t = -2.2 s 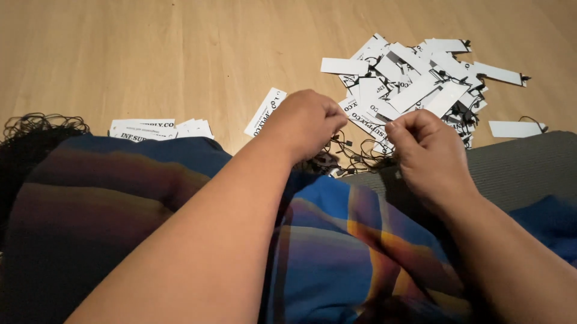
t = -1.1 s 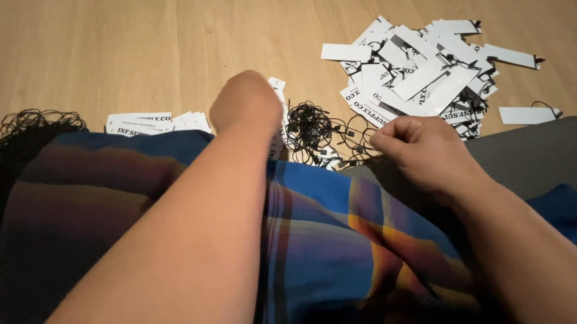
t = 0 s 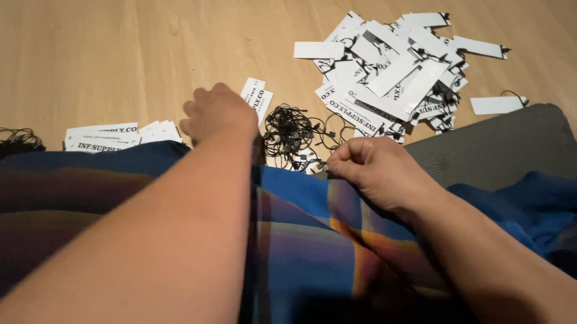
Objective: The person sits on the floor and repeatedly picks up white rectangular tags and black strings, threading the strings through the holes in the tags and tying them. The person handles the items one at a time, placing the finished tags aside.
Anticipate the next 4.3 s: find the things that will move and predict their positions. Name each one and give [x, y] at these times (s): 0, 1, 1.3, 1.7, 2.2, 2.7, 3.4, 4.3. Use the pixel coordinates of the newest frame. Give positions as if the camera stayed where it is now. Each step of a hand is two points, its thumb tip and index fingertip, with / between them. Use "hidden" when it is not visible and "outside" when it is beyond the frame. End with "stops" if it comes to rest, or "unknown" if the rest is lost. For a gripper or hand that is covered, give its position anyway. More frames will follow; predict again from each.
white rectangular hang tag: hidden [350, 124] [339, 118] [323, 123] [325, 135] [343, 105] [335, 117] [356, 125]
white rectangular hang tag: [261, 104] hidden hidden [310, 100] [312, 120] [282, 126] [303, 116] [346, 111]
white rectangular hang tag: [252, 93] hidden hidden [298, 109] [302, 115] [271, 129] [293, 104] [332, 119]
left hand: [237, 113]/[222, 100] [313, 113]/[353, 110] [331, 54]/[339, 92] [341, 96]/[329, 84] [345, 109]/[340, 98] [302, 72]/[305, 114] [331, 107]/[333, 100] [338, 127]/[335, 137]
right hand: [329, 167]/[326, 168] [361, 100]/[355, 122] [345, 113]/[360, 135] [352, 116]/[353, 95] [349, 119]/[355, 136] [368, 100]/[370, 106] [374, 94]/[376, 90] [371, 114]/[367, 122]

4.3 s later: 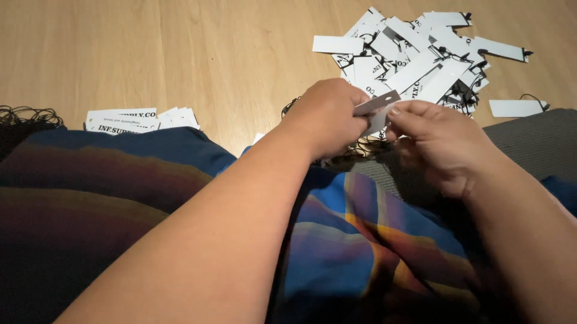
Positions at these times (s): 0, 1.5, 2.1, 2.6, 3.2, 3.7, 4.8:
white rectangular hang tag: [376, 121] [387, 102] [376, 123] [344, 125] [357, 146] [380, 148] [370, 128]
white rectangular hang tag: [371, 104] [347, 87] [331, 66] [338, 75] [365, 107] [380, 102] [366, 78]
white rectangular hang tag: [374, 103] [349, 84] [331, 66] [338, 73] [367, 106] [382, 102] [367, 77]
black string loop: hidden [417, 81] [409, 93] [366, 96] [375, 136] [403, 142] [393, 116]
left hand: [357, 123]/[355, 132] [350, 107]/[357, 112] [350, 80]/[344, 95] [352, 103]/[345, 109] [370, 138]/[348, 135] [396, 137]/[396, 132] [387, 112]/[384, 111]
right hand: [391, 111]/[386, 119] [415, 89]/[417, 96] [407, 103]/[414, 109] [381, 118]/[378, 116] [380, 123]/[383, 121] [397, 111]/[398, 114] [406, 119]/[398, 120]

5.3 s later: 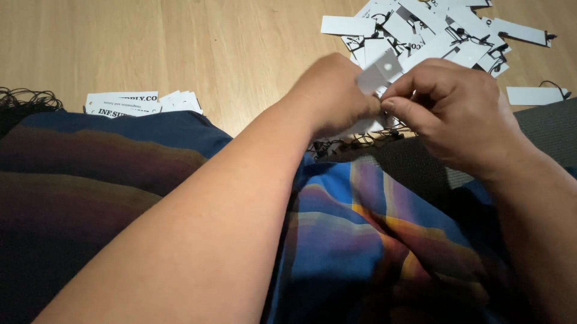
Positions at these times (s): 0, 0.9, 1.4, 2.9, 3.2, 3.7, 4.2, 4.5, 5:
white rectangular hang tag: [363, 125] [371, 100] [382, 90] [404, 59] stops
white rectangular hang tag: [377, 74] [359, 50] [338, 79] [356, 79] [340, 64] [342, 60] [315, 61] [318, 102] [368, 75]
white rectangular hang tag: [378, 73] [361, 46] [340, 69] [357, 78] [340, 64] [342, 60] [315, 61] [320, 92] [331, 66]
black string loop: [383, 110] [395, 66] [425, 67] [448, 69] stops
black string loop: hidden hidden hidden [371, 110] [404, 109] [400, 89] [405, 79] hidden hidden
left hand: [378, 110]/[362, 109] [380, 73]/[381, 78] [356, 65]/[363, 75] [363, 123]/[364, 110] [343, 98]/[348, 88] [353, 101]/[354, 89] [310, 84]/[314, 88] [337, 65]/[344, 77] [358, 36]/[359, 34]
right hand: [389, 102]/[388, 102] [408, 65]/[416, 79] [427, 78]/[433, 81] [378, 105]/[374, 104] [421, 88]/[414, 98] [420, 92]/[424, 102] [480, 72]/[476, 84] [481, 41]/[484, 65] [360, 110]/[350, 105]

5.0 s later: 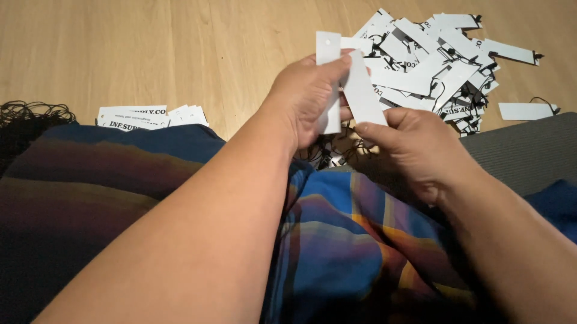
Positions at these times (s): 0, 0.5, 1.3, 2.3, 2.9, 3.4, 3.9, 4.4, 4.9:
white rectangular hang tag: [362, 92] [380, 137] [357, 116] [360, 113] [370, 119] [374, 118] [337, 64] [372, 123] [363, 104]
white rectangular hang tag: [328, 83] [370, 123] [347, 96] [350, 94] [360, 101] [347, 116] [316, 62] [356, 106] [343, 89]
black string loop: hidden hidden [399, 96] [396, 87] [400, 97] [402, 105] [373, 72] [409, 96] [393, 82]
left hand: [353, 56]/[354, 54] [345, 159]/[363, 158] [358, 112]/[371, 103] [366, 109]/[372, 101] [364, 124]/[374, 118] [370, 123]/[374, 110] [344, 52]/[355, 51] [380, 121]/[388, 114] [373, 82]/[366, 90]
right hand: [356, 124]/[347, 119] [363, 143]/[389, 158] [410, 93]/[414, 107] [411, 83]/[413, 92] [390, 114]/[384, 89] [398, 113]/[408, 118] [399, 141]/[406, 153] [455, 58]/[405, 75] [396, 97]/[396, 106]

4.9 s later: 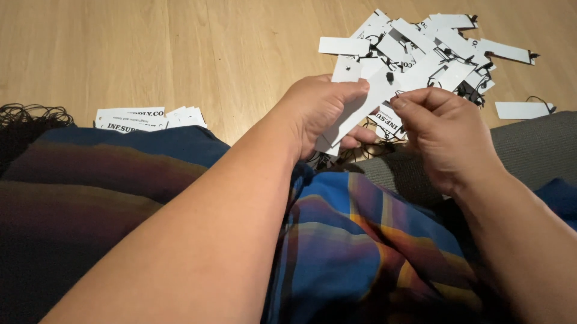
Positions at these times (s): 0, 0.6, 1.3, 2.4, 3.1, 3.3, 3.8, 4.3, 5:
white rectangular hang tag: [362, 105] [353, 115] [374, 118] [377, 114] [355, 139] [359, 143] [350, 131] [339, 157] [337, 146]
white rectangular hang tag: [343, 90] [350, 88] [363, 86] [362, 85] [360, 105] [360, 109] [354, 89] [363, 105] [348, 86]
black string loop: [392, 83] [372, 110] [403, 106] [404, 110] [379, 134] [382, 139] [386, 109] [380, 123] [371, 110]
left hand: [373, 84]/[365, 91] [337, 107]/[338, 118] [377, 102]/[376, 105] [382, 106]/[377, 107] [360, 127]/[365, 125] [359, 130]/[367, 129] [367, 112]/[370, 104] [379, 128]/[373, 124] [369, 96]/[368, 101]
right hand: [395, 98]/[396, 107] [395, 116]/[395, 122] [400, 121]/[399, 113] [397, 128]/[400, 128] [382, 122]/[384, 123] [383, 122]/[386, 128] [388, 109]/[393, 114] [380, 123]/[381, 132] [363, 118]/[377, 123]

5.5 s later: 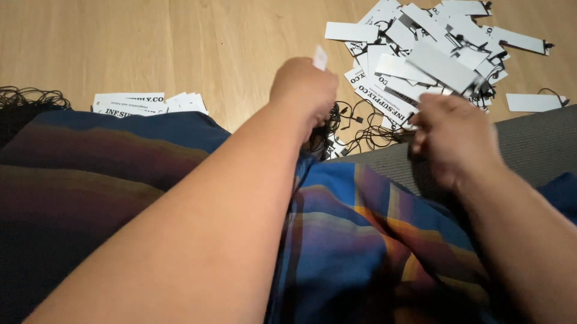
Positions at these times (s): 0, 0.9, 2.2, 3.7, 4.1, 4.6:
white rectangular hang tag: [442, 67] [413, 75] stops
white rectangular hang tag: [319, 61] hidden [367, 91] [359, 125] [356, 126] [343, 143]
black string loop: [476, 86] [449, 104] hidden hidden hidden hidden
black string loop: hidden [346, 131] hidden [389, 88] [382, 93] hidden
left hand: [324, 82]/[328, 87] [324, 130]/[323, 133] [372, 112]/[365, 115] [393, 102]/[379, 103] [388, 113]/[388, 79] [375, 128]/[401, 93]
right hand: [420, 99]/[415, 103] [352, 137]/[358, 135] [384, 119]/[394, 82] [398, 79]/[397, 87] [385, 94]/[387, 100] [376, 103]/[372, 111]

